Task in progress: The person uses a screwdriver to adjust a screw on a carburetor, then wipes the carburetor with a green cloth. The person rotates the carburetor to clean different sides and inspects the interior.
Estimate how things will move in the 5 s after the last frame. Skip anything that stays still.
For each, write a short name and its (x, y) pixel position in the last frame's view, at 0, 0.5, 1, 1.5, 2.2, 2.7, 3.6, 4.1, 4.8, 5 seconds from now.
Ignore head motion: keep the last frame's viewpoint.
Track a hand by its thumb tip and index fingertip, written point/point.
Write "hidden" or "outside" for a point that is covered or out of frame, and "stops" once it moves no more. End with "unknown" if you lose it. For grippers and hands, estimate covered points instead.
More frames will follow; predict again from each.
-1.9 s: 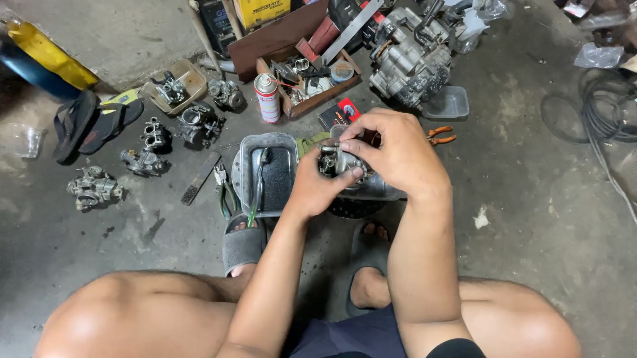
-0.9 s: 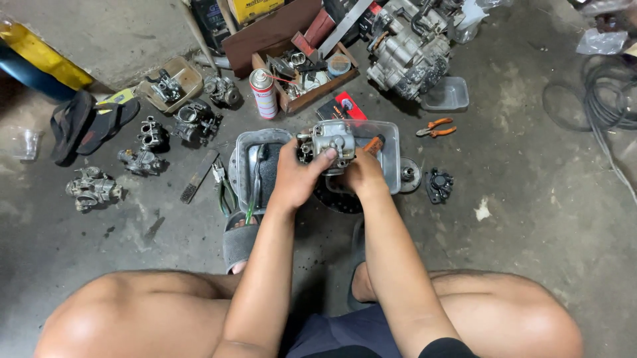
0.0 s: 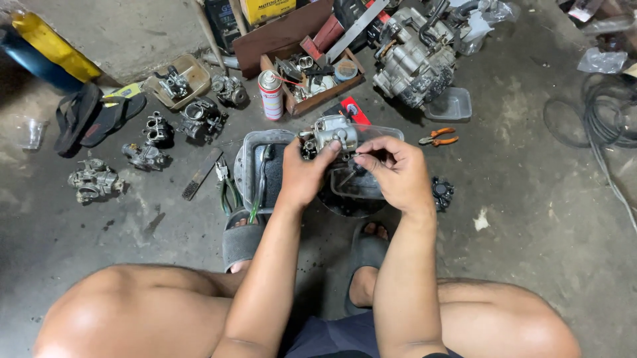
silver carburetor: (331, 137) (327, 132) (328, 132) (334, 134) (342, 143) (345, 151) (350, 157) stops
orange-handled screwdriver: hidden hidden hidden hidden (374, 151) (379, 149) (424, 113) (405, 116) (371, 128) (381, 119)
left hand: (340, 142)/(326, 139) (340, 137)/(322, 136) (341, 136)/(322, 136) (345, 140)/(328, 138) (348, 153)/(334, 145) (351, 159)/(337, 147) (355, 169)/(343, 147) (358, 170)/(345, 145) (361, 170)/(349, 152) (363, 171)/(348, 150)
right hand: (357, 158)/(362, 149) (348, 153)/(355, 148) (350, 149)/(351, 146) (355, 158)/(361, 154) (368, 161)/(379, 161) (368, 156)/(378, 155) (397, 129)/(436, 79) (377, 136)/(406, 87) (367, 150)/(386, 107) (378, 141)/(416, 93)

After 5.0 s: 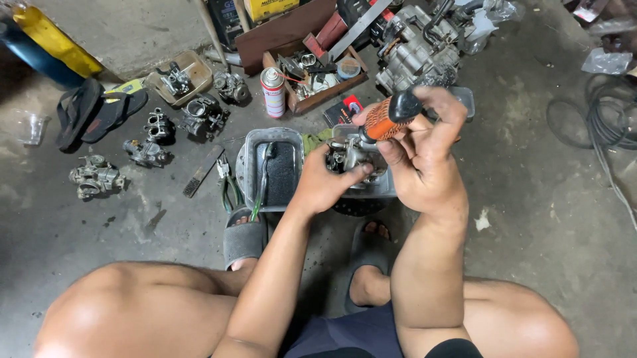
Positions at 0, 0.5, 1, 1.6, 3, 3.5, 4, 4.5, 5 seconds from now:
orange-handled screwdriver: (385, 119) (390, 125) (387, 125) (394, 127) (385, 128) (397, 124) (390, 128) (383, 131) (388, 129)
right hand: (381, 141)/(421, 93) (399, 142)/(417, 105) (397, 141)/(401, 99) (381, 143)/(425, 107) (385, 133)/(396, 105) (417, 138)/(413, 86) (376, 142)/(404, 103) (405, 132)/(395, 105) (397, 130)/(398, 107)

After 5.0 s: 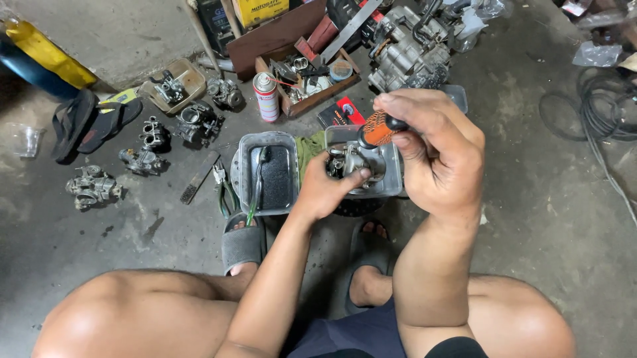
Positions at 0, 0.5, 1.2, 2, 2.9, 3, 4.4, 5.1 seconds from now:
silver carburetor: (355, 162) (353, 161) (352, 161) (338, 144) (338, 145) (339, 146) (343, 149) (345, 152)
orange-handled screwdriver: (377, 129) (379, 131) (390, 124) (405, 150) (381, 160) (377, 157) (389, 179) (392, 177)
left hand: (363, 176)/(350, 159) (360, 172)/(348, 158) (360, 172)/(346, 156) (340, 154)/(331, 147) (340, 154)/(331, 149) (340, 155)/(331, 149) (352, 160)/(334, 152) (354, 164)/(339, 153)
right hand: (386, 129)/(386, 107) (386, 138)/(396, 114) (399, 127)/(413, 100) (420, 156)/(442, 122) (392, 172)/(399, 137) (376, 169)/(393, 144) (417, 196)/(381, 172) (391, 201)/(398, 162)

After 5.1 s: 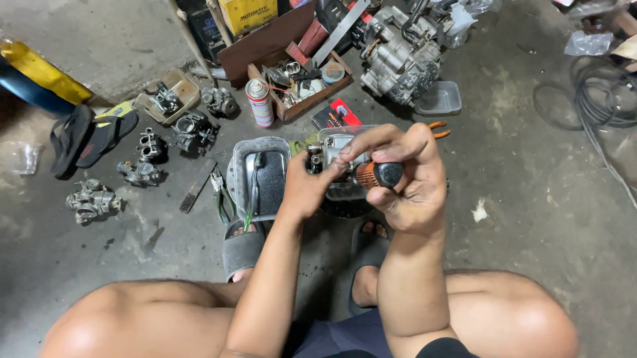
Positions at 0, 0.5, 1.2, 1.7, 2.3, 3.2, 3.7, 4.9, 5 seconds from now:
orange-handled screwdriver: (371, 175) (373, 175) (373, 176) (376, 174) (375, 173) (390, 167) (380, 170) (378, 171) (376, 175)
right hand: (370, 199)/(377, 160) (403, 190)/(367, 170) (407, 178)/(373, 170) (411, 170)/(365, 168) (411, 163)/(365, 162) (411, 153)/(390, 159) (403, 178)/(386, 157) (422, 170)/(382, 161) (406, 183)/(379, 165)

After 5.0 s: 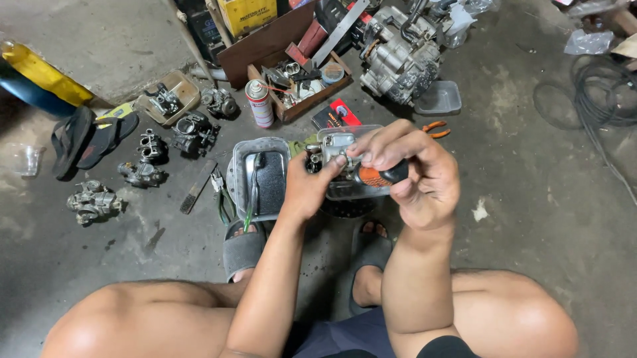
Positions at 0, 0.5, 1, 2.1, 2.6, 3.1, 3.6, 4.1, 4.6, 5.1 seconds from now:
orange-handled screwdriver: (375, 175) (384, 171) (388, 175) (382, 181) (387, 181) (385, 184) (396, 183) (386, 173) (403, 172) (409, 170)
right hand: (406, 183)/(379, 166) (422, 169)/(375, 159) (393, 197)/(401, 156) (410, 189)/(373, 175) (447, 186)/(368, 168) (413, 197)/(376, 181) (436, 173)/(377, 186) (428, 184)/(381, 172) (429, 163)/(385, 177) (454, 155)/(409, 159)

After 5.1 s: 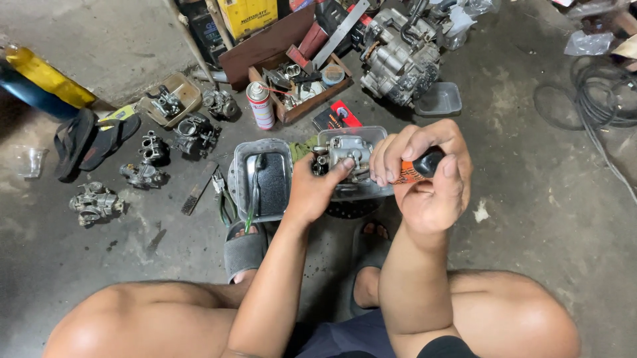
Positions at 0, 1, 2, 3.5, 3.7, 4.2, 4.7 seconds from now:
silver carburetor: (345, 156) (323, 146) (308, 145) (298, 141) (302, 138) (321, 152) (349, 152)
orange-handled screwdriver: (409, 170) (351, 142) hidden (335, 159) (335, 159) hidden hidden
green cloth: (303, 147) hidden hidden (347, 133) (366, 125) (340, 141) (387, 146)
left hand: (357, 163)/(338, 158) (327, 150)/(318, 152) (318, 144)/(305, 144) (294, 140)/(293, 141) (299, 143)/(296, 143) (334, 145)/(325, 133) (298, 128)/(322, 115)
right hand: (454, 156)/(410, 160) (342, 146)/(342, 126) (333, 177)/(324, 138) (377, 114)/(370, 107) (404, 112)/(398, 96) (312, 189)/(329, 126) (343, 169)/(372, 129)

